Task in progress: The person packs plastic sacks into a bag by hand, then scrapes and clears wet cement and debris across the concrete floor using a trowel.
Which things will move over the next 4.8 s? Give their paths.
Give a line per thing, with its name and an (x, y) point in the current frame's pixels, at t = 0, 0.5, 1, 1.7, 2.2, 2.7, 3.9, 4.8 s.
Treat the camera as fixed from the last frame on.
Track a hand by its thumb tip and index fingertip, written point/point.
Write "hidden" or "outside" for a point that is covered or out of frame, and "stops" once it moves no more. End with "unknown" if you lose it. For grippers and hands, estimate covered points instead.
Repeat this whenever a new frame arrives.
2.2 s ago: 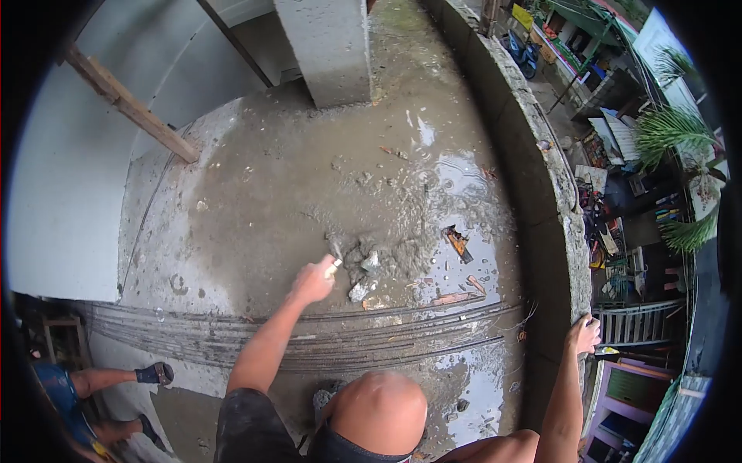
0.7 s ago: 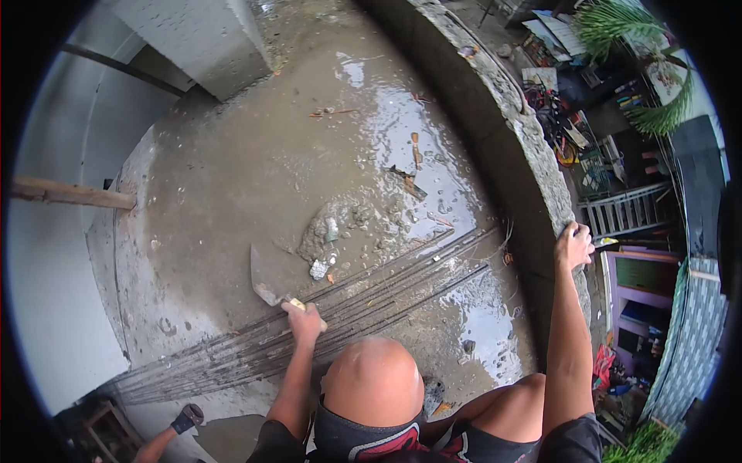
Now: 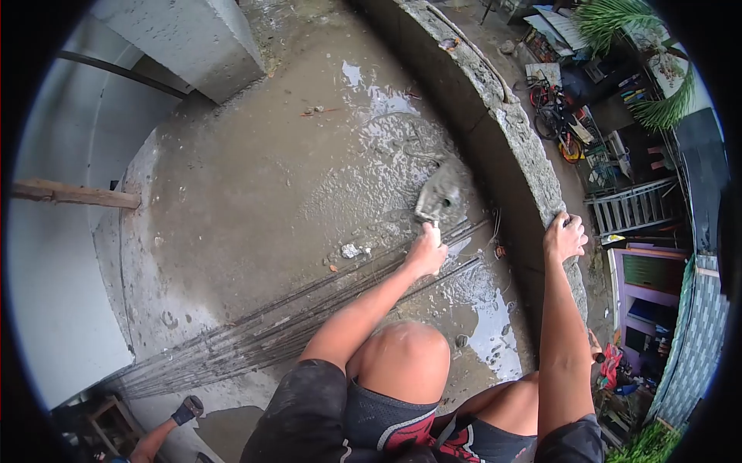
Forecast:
steel trowel with pale handle: (434, 199) (279, 215) (366, 166) (380, 162) (470, 241) (197, 220) (234, 130) (420, 146)
left hand: (440, 246)/(426, 233) (321, 232)/(302, 227) (384, 202)/(372, 190) (397, 204)/(388, 190) (444, 274)/(448, 251) (230, 220)/(219, 225) (255, 149)/(242, 141) (411, 186)/(410, 157)

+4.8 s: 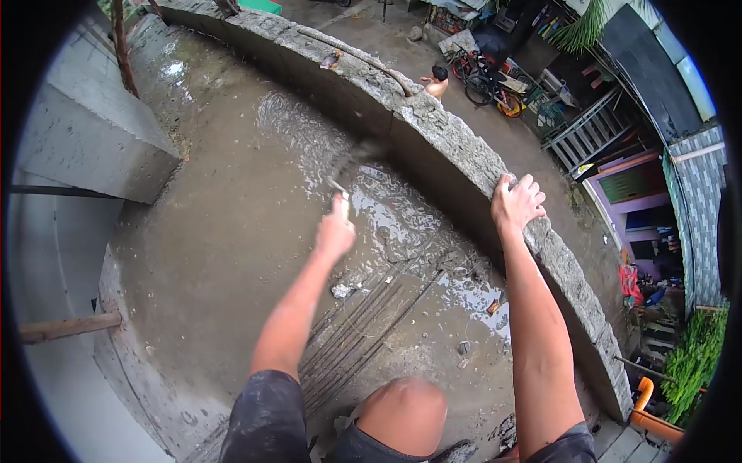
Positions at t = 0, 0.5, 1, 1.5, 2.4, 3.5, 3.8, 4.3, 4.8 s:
steel trowel with pale handle: (340, 179) (348, 209) (485, 349) (409, 361) (382, 334) (378, 345) (403, 312) (355, 350) (339, 322)
bundle of steel rebar rods: (330, 341) (330, 341) (330, 341) (330, 341) (330, 341) (320, 371) (297, 350) (310, 353) (312, 349)
thin bent tie wire: hidden hidden hidden hidden hidden hidden (478, 238) (490, 253) (503, 257)
left hand: (347, 224)/(334, 195) (372, 288)/(357, 264) (392, 393)/(385, 370) (326, 393)/(319, 382) (359, 336)/(335, 313) (396, 313)/(381, 288) (393, 327)/(370, 293) (406, 348)/(386, 309) (419, 357)/(399, 321)
right hand: (508, 178)/(524, 184) (505, 178)/(527, 177) (481, 377)/(489, 380) (424, 386)/(442, 388) (389, 357)/(400, 349) (398, 367)/(408, 353) (419, 357)/(429, 340) (382, 367)/(401, 355) (358, 330)/(373, 328)

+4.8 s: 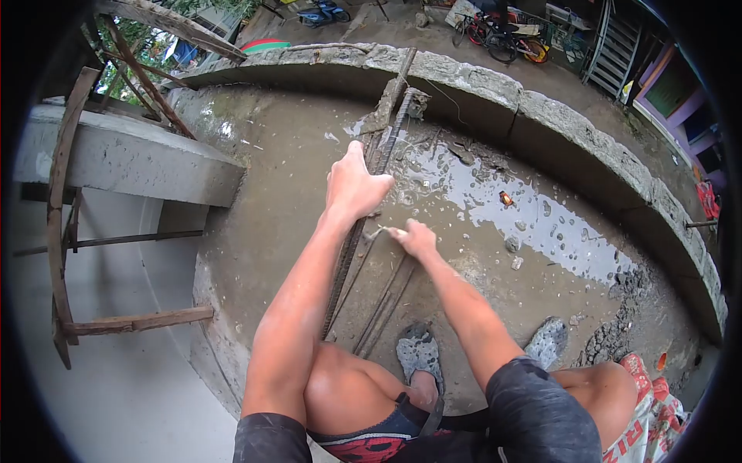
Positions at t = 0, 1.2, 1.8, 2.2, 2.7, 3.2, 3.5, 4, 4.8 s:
steel trowel with pale handle: (373, 229) (470, 190) (518, 217) (437, 154) (423, 237) (447, 164) (426, 152) (473, 186) (526, 188)
bundle of steel rebar rods: (348, 249) (350, 226) (374, 227) (370, 211) (364, 213) (387, 223) (401, 248) (400, 242) (395, 222)
thin bent tie wire: (446, 102) (452, 109) (442, 114) (436, 117) (430, 120) (451, 129) (463, 135) hidden hidden
left hand: (382, 177)/(361, 156) (377, 176)/(360, 160) (381, 185)/(368, 169) (377, 181)/(364, 169) (368, 179)/(356, 165) (393, 191)/(371, 173) (414, 200)/(390, 181) stops
right hand: (390, 231)/(408, 233) (452, 218)/(462, 234) (516, 244)/(522, 265) (452, 175)/(470, 185) (433, 258)/(448, 270) (474, 208)/(490, 224) (468, 175)/(493, 187) (497, 216)/(513, 233) (535, 235)/(525, 249)

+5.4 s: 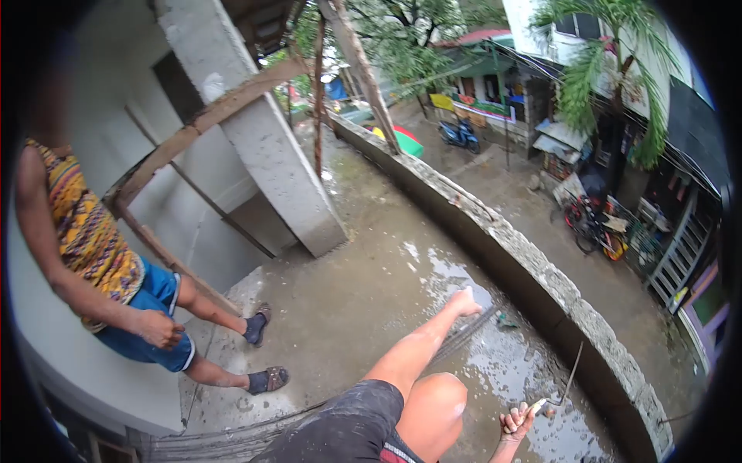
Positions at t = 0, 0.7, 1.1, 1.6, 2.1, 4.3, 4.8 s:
steel trowel with pale handle: (568, 384) (497, 358) (498, 354) (503, 335) (508, 323) (490, 360) (453, 387)
bundle of steel rebar rods: (441, 353) (253, 434) (255, 437) (261, 436) (250, 441) (256, 434) (441, 353)
left hand: (478, 310)/(468, 292) (476, 337)/(478, 320) (475, 341)/(478, 325) (486, 341)/(487, 325) (491, 335)/(491, 318) (498, 317)/(494, 304) (500, 292)/(497, 289)
right hand: (536, 407)/(523, 414) (460, 367)/(460, 367) (454, 368)/(456, 368) (457, 374)/(459, 371) (467, 365)/(472, 364) (480, 370)/(489, 365) (472, 407)/(481, 413)

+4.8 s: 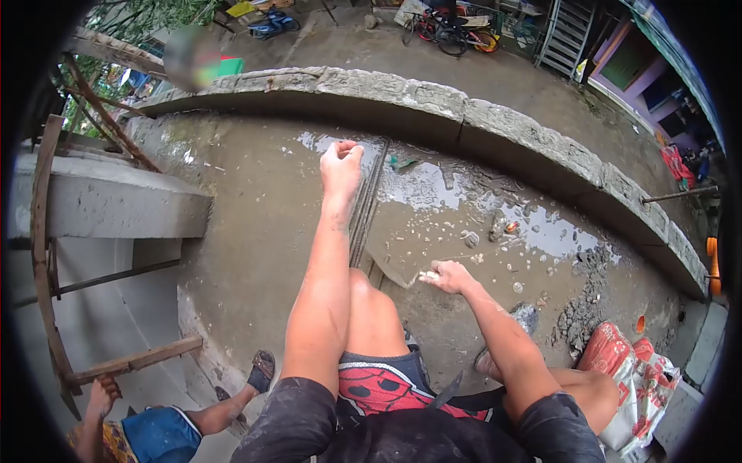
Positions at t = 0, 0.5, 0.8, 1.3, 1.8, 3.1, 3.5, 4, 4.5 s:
steel trowel with pale handle: (392, 266) (414, 231) (399, 191) (408, 197) (417, 215) hidden hidden hidden (453, 224)
left hand: (358, 148)/(353, 146) (351, 149)/(348, 148) (363, 179)/(354, 152) (397, 203)/(385, 175) (296, 119)/(296, 114) (393, 219)/(390, 199) (289, 167)/(298, 184) unknown
right hand: (425, 275)/(440, 271) (444, 229)/(457, 237) (426, 211)/(440, 222) (445, 214)/(466, 228) (438, 212)/(442, 231) unknown

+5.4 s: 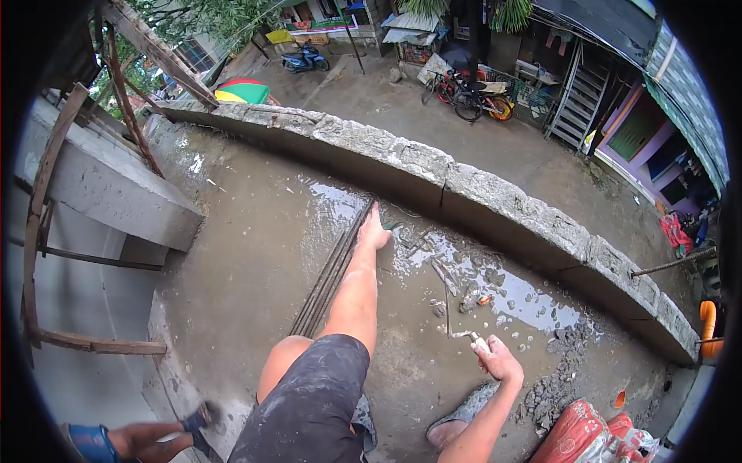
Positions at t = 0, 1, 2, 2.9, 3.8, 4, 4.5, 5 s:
steel trowel with pale handle: (450, 315) (399, 272) (468, 315) (428, 272) (516, 462) (518, 456) (519, 441) (532, 409)
thin bent tie wire: hidden (230, 142) (365, 191) (372, 187) hidden hidden hidden hidden
left hand: (389, 233)/(373, 205) (142, 81)/(154, 77) (443, 226)/(434, 198) (436, 215)/(426, 195) (543, 227)/(537, 191) (536, 230)/(532, 193) (535, 232)/(530, 193) (541, 236)/(535, 195)
right hand: (472, 346)/(485, 352) (425, 297)/(442, 308) (455, 330)/(461, 346) (442, 290)/(451, 304) outside (492, 448)/(493, 457) (479, 448)/(491, 455) (491, 420)/(504, 426)

